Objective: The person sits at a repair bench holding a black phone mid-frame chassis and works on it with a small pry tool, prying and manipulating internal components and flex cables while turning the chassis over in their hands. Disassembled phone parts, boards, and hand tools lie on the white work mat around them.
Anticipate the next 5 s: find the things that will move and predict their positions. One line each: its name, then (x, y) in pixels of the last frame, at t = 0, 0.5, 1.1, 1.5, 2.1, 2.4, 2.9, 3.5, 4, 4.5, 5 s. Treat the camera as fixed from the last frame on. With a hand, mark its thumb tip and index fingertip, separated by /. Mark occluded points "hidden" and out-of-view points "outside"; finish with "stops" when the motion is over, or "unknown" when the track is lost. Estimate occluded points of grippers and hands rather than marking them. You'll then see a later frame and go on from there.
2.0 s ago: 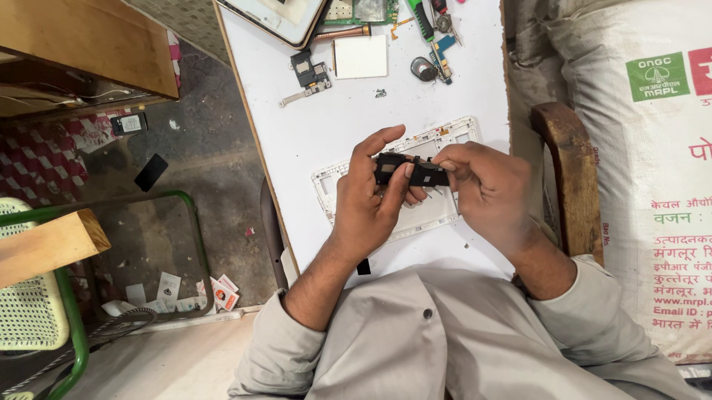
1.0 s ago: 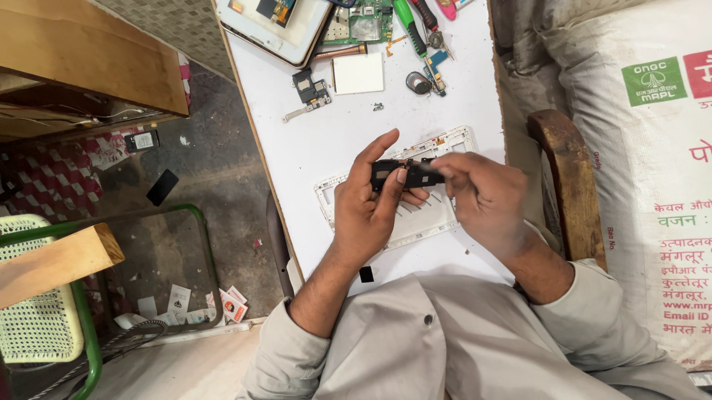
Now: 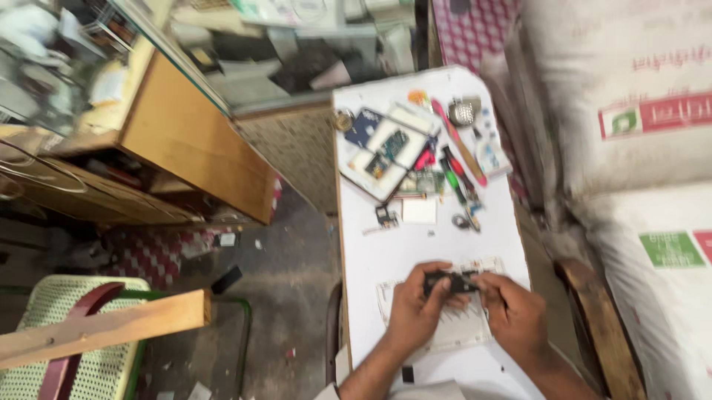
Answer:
black plastic phone chassis piece: (451, 282) (444, 262) (455, 254) (469, 256) (478, 262) (483, 272) (489, 286) (479, 293) (478, 296) (474, 289) (458, 290)
small metal pry blade: (476, 282) (469, 255) (489, 237) (499, 227) (513, 224) (506, 232) (516, 246) (511, 251) (514, 252) (521, 258) (518, 267)
left hand: (448, 280)/(449, 267) (446, 260)/(444, 252) (451, 253)/(453, 244) (463, 255)/(458, 249) (469, 264)/(460, 263) (474, 286)/(472, 276) (477, 288)/(476, 278) (450, 278)/(447, 280) (382, 275)/(377, 281) (410, 305)/(395, 277) (446, 295)/(441, 278)
right hand: (487, 280)/(479, 272) (475, 258)/(472, 251) (492, 248)/(488, 233) (495, 237)/(486, 223) (505, 238)/(502, 235) (501, 250)/(499, 247) (509, 262)/(504, 254) (508, 267)/(503, 260) (509, 270)/(504, 261) (515, 281)/(509, 269) (514, 288)/(507, 276)

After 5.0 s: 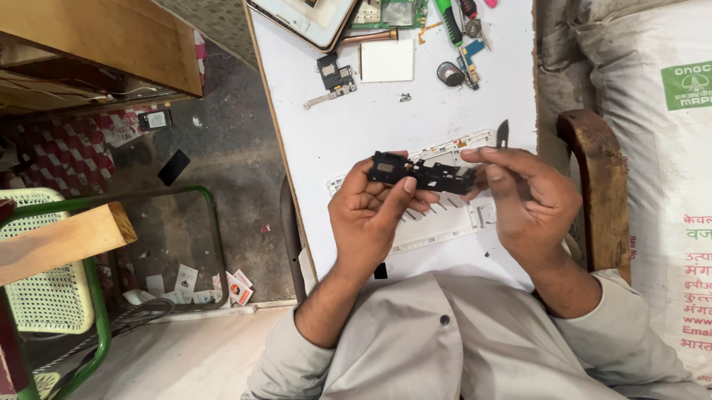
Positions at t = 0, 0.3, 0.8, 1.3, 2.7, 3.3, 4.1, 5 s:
black plastic phone chassis piece: (422, 174) (406, 167) (405, 163) (395, 168) (397, 167) (397, 165) (402, 157) (402, 152)
small metal pry blade: (502, 139) (502, 147) (474, 158) (458, 161) (460, 161) (456, 160) (455, 154) (457, 144)
left hand: (407, 182)/(402, 160) (392, 171)/(384, 159) (412, 170)/(381, 147) (403, 168)/(387, 161) (402, 170)/(402, 162) (402, 168)/(407, 159) (405, 158)/(406, 150) (409, 154)/(407, 147)
right hand: (492, 167)/(486, 152) (500, 164)/(505, 134) (483, 167)/(478, 152) (472, 171)/(464, 156) (476, 166)/(466, 154) (471, 166)/(461, 156) (471, 159)/(460, 148) (474, 152)/(463, 141)

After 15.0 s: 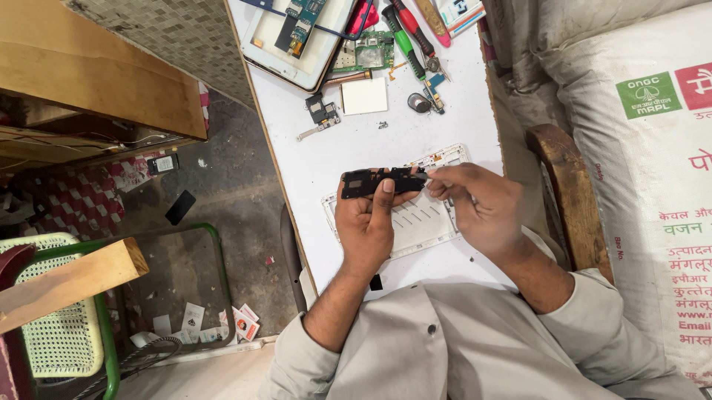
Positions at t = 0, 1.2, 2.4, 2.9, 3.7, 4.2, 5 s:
left hand: (388, 183)/(385, 176) (387, 183)/(393, 179) (383, 184)/(396, 180) (387, 183)/(401, 180) (385, 183)/(395, 175) (385, 184)/(392, 176) (392, 190)/(387, 195)
right hand: (451, 178)/(434, 171) (447, 177)/(434, 170) (436, 185)/(425, 174) (434, 188)/(425, 179) (434, 196)/(424, 169) (435, 197)/(432, 178) (438, 198)/(430, 189)

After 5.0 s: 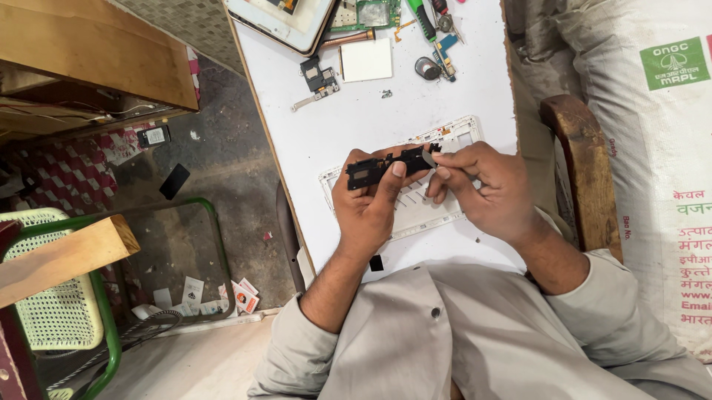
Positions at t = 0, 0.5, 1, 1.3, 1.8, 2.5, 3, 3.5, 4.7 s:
right hand: (444, 172)/(436, 163) (448, 173)/(442, 162) (447, 174)/(437, 162) (448, 170)/(437, 161) (450, 170)/(440, 163) (448, 172)/(440, 163) (452, 169)/(442, 163) (452, 170)/(454, 152) (449, 168)/(436, 142)

